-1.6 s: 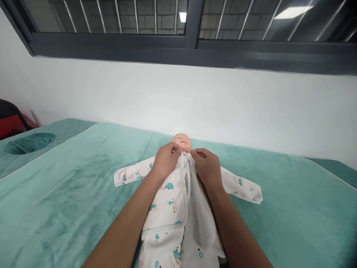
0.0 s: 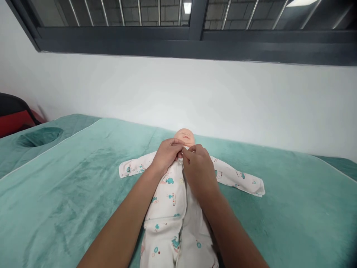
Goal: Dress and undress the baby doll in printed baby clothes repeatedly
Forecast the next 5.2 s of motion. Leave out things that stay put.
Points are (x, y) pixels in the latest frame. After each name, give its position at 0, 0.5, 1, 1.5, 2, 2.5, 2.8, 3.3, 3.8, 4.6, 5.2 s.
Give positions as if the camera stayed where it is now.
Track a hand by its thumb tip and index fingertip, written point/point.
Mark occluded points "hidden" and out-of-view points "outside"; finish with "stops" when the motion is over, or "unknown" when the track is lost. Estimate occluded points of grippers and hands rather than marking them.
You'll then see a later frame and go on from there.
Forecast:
left hand: (184, 149)/(186, 147) (185, 144)/(185, 146) (184, 148)/(183, 144) (186, 146)/(185, 144) (183, 148)/(186, 145) (183, 150)/(183, 150) (184, 161)/(183, 166) (185, 158)/(183, 163) (188, 159)/(184, 163) (181, 169)/(183, 162) (182, 164)/(183, 160)
right hand: (187, 155)/(181, 160) (187, 155)/(181, 158) (185, 158)/(179, 164) (190, 152)/(187, 147) (189, 151)/(185, 152) (191, 150)/(188, 151) (185, 166)/(195, 171) (187, 158)/(192, 168) (188, 159)/(193, 170) (187, 169)/(189, 165) (187, 165)/(189, 163)

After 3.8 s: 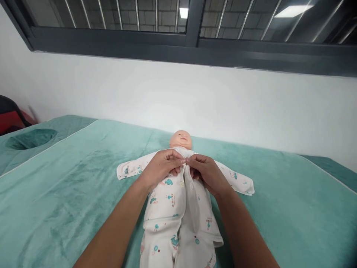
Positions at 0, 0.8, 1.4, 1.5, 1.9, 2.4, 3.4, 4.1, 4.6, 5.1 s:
left hand: (186, 159)/(183, 163) (179, 169)/(181, 162) (180, 164)/(181, 160) (180, 163)/(182, 161) (179, 184)/(179, 186) (185, 184)/(181, 185) (186, 185)/(184, 182) (184, 181)/(184, 180) (183, 182)/(184, 177) (181, 181)/(181, 177)
right hand: (186, 159)/(191, 169) (185, 168)/(187, 165) (185, 165)/(187, 163) (186, 163)/(187, 163) (184, 196)/(193, 200) (188, 185)/(192, 194) (186, 184)/(188, 190) (186, 180)/(187, 187) (185, 181)/(186, 186) (184, 181)/(185, 183)

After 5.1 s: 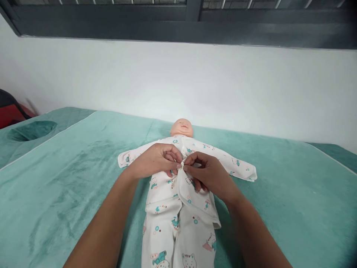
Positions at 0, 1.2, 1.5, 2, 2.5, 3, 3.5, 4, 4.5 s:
white baby shirt with teal prints: (181, 179) (180, 179) (180, 179) (181, 177) (180, 173) (179, 169) (180, 173) stops
white baby pants with teal prints: (178, 238) (178, 238) (178, 238) (178, 238) (178, 238) (178, 238) (179, 230) (176, 241) (179, 247)
left hand: (182, 166)/(182, 163) (175, 168)/(179, 162) (176, 171)/(179, 163) (184, 165)/(184, 164) (174, 170)/(173, 172) (153, 212)/(158, 206) outside outside outside
right hand: (186, 167)/(187, 169) (185, 167)/(187, 169) (185, 167)/(187, 169) (183, 168)/(188, 169) (180, 185)/(192, 190) (190, 220)/(186, 220) outside outside outside

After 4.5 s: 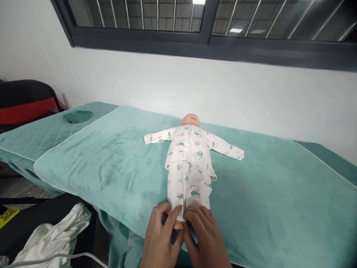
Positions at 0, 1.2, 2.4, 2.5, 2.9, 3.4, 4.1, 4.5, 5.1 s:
left hand: (176, 226)/(180, 208) (196, 229)/(198, 214) (168, 167)/(167, 164) (167, 166)/(167, 166) (163, 167)/(164, 168) (153, 149)/(147, 140) (144, 137)/(146, 132) (154, 135)/(152, 129) (149, 135)/(148, 130)
right hand: (187, 223)/(182, 223) (209, 229)/(205, 226) (212, 176)/(213, 181) (213, 178)/(214, 185) (213, 181)/(217, 191) (235, 158)/(242, 153) (235, 148)/(231, 140) (239, 146)/(241, 143) (236, 141)/(233, 137)

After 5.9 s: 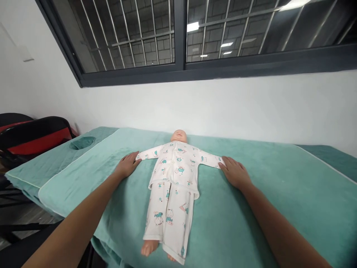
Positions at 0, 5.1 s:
right hand: (221, 163)/(220, 158) (311, 201)/(310, 186)

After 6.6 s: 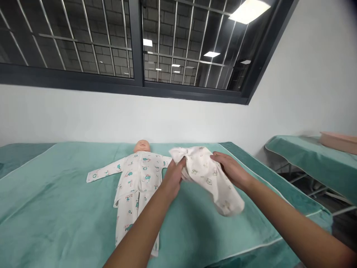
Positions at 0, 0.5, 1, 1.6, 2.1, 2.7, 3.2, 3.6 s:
cream baby garment with faint prints: (208, 174) (204, 179) (225, 190) (216, 178) stops
left hand: (185, 156)/(186, 153) (180, 160)/(181, 153) (154, 167)/(157, 162) (138, 152)/(142, 152) (138, 153)/(143, 152) (136, 155)/(142, 151) (138, 156)/(143, 157) (139, 159)/(141, 160)
right hand: (214, 155)/(218, 162) (221, 164)/(215, 166) (220, 175)/(217, 168) (168, 165)/(169, 165) (144, 154)/(146, 157) (142, 153)/(144, 156) (148, 152)/(149, 157) (139, 163)/(144, 164)

